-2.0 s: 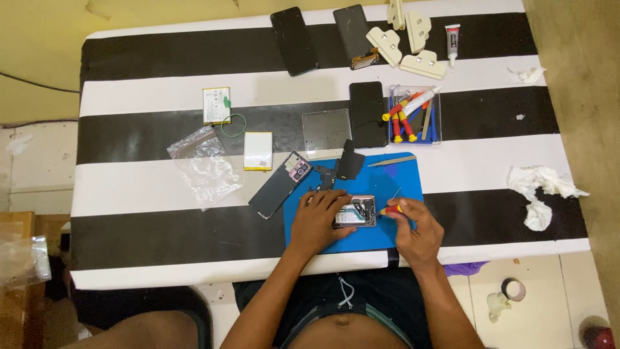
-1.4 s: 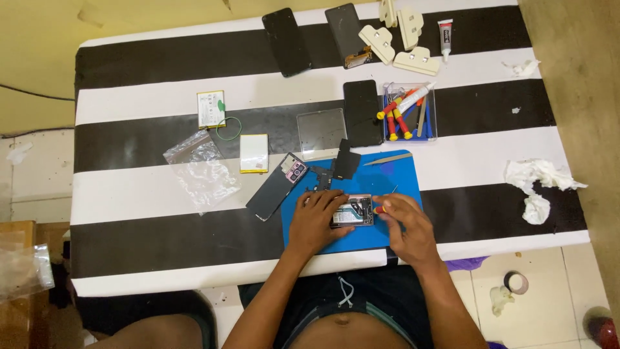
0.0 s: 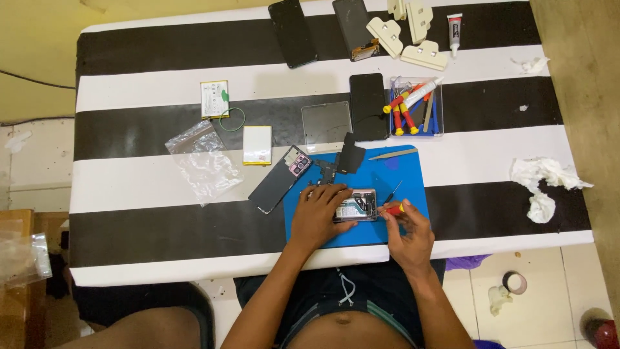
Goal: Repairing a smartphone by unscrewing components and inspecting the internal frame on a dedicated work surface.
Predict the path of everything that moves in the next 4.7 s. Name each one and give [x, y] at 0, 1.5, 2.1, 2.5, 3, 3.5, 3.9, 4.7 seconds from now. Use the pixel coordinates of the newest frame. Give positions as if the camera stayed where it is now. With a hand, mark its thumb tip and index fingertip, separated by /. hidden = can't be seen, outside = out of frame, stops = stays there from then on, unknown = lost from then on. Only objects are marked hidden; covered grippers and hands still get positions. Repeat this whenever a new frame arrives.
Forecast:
red and yellow screwdriver: [391, 208] [394, 217] [375, 217] [370, 210] [375, 203] [384, 209] [392, 215] [392, 219]
right hand: [390, 215]/[408, 198] [394, 211]/[408, 220] [381, 217]/[377, 215] [380, 215]/[373, 211] [376, 215]/[387, 204] [380, 213]/[392, 208] [384, 216]/[393, 213] [378, 219]/[386, 214]

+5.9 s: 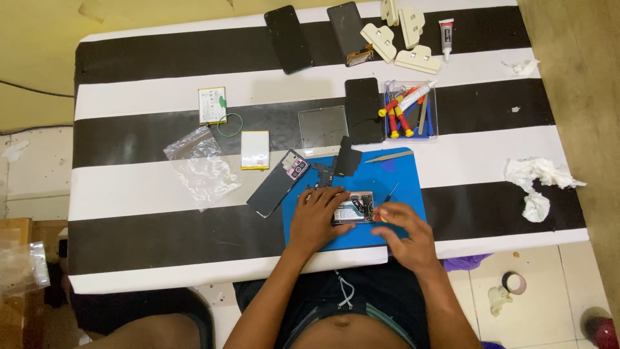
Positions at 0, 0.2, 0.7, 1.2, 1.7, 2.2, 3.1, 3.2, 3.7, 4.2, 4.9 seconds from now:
red and yellow screwdriver: [379, 216] [389, 212] [423, 189] [406, 187] stops
opened smartphone frame: [342, 208] [342, 208] [342, 208] [345, 217] [354, 223] [348, 216] [344, 215] [345, 215] [345, 215] [343, 209] [342, 207]
metal tweezers: [389, 157] [389, 157] [389, 157] [383, 156] [397, 180] [392, 190] [362, 199] [360, 199] [367, 197] [400, 199] [390, 195]
left hand: [350, 224]/[349, 193] [350, 223]/[348, 193] [350, 223]/[349, 193] [342, 236]/[358, 208] [365, 198]/[364, 172] [348, 210]/[349, 196] [351, 220]/[344, 195] [351, 220]/[344, 195] [352, 219]/[344, 195] [352, 211]/[341, 187] [352, 208]/[341, 184]
right hand: [374, 229]/[378, 213] [386, 214]/[393, 205] [430, 188]/[449, 179] [400, 162]/[392, 154] [395, 180]/[392, 179] [381, 196]/[379, 195] [356, 201]/[363, 208] [353, 199]/[360, 206] [361, 194]/[364, 199] [398, 196]/[395, 199] [388, 188]/[387, 194]

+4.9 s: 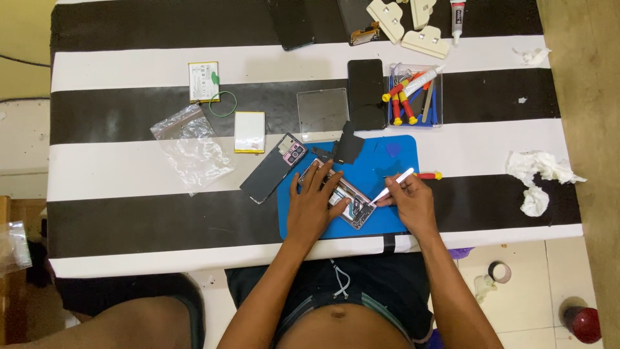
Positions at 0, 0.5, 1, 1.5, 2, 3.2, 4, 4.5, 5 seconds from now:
red and yellow screwdriver: [420, 175] [420, 175] [420, 175] [420, 175] [420, 175] hidden [427, 196] [412, 212] [383, 220]
metal tweezers: [392, 186] [394, 187] [390, 183] [388, 182] [389, 181] [395, 151] [381, 159] stops
left hand: [350, 197]/[340, 173] [350, 197]/[340, 173] [350, 198]/[340, 173] [350, 198]/[341, 173] [350, 198]/[342, 173] [342, 223]/[338, 186] [352, 219]/[352, 191] stops
right hand: [389, 179]/[387, 184] [392, 182]/[389, 183] [385, 178]/[386, 179] [384, 175]/[384, 180] [383, 174]/[384, 180] [387, 143]/[402, 134] [428, 193]/[439, 186] [409, 182]/[424, 163] [392, 183]/[410, 172]

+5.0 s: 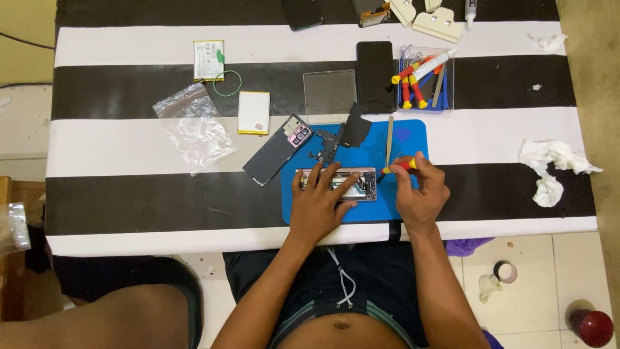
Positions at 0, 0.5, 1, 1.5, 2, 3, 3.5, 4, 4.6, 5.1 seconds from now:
red and yellow screwdriver: [399, 167] [396, 167] [385, 163] [376, 165] [367, 167] [336, 172] stops
metal tweezers: [389, 140] [389, 140] [389, 140] [389, 140] [389, 140] [394, 173] [392, 179] [385, 179] stops
left hand: [356, 202]/[357, 174] [356, 202]/[357, 175] [355, 202]/[357, 175] [355, 203]/[356, 175] [371, 177]/[369, 166] [344, 180]/[339, 170] stops
right hand: [400, 166]/[419, 155] [399, 167]/[418, 156] [383, 162]/[384, 155] [380, 162]/[377, 157] [371, 165]/[363, 162] [398, 177]/[401, 174] [409, 187]/[397, 177] [386, 178]/[386, 176] stops

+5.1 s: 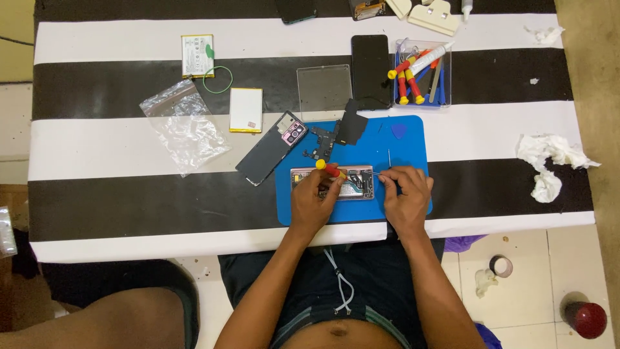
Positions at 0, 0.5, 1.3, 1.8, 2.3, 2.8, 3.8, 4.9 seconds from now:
metal tweezers: [379, 175] [379, 175] [379, 176] [378, 175] [378, 177] [377, 177] [344, 114] [383, 178]
right hand: [384, 171]/[381, 175] [385, 172]/[382, 175] [384, 173]/[383, 175] [385, 173]/[383, 177] [383, 174]/[380, 176] [382, 177]/[380, 178] [350, 115]/[350, 117] [389, 179]/[386, 179]

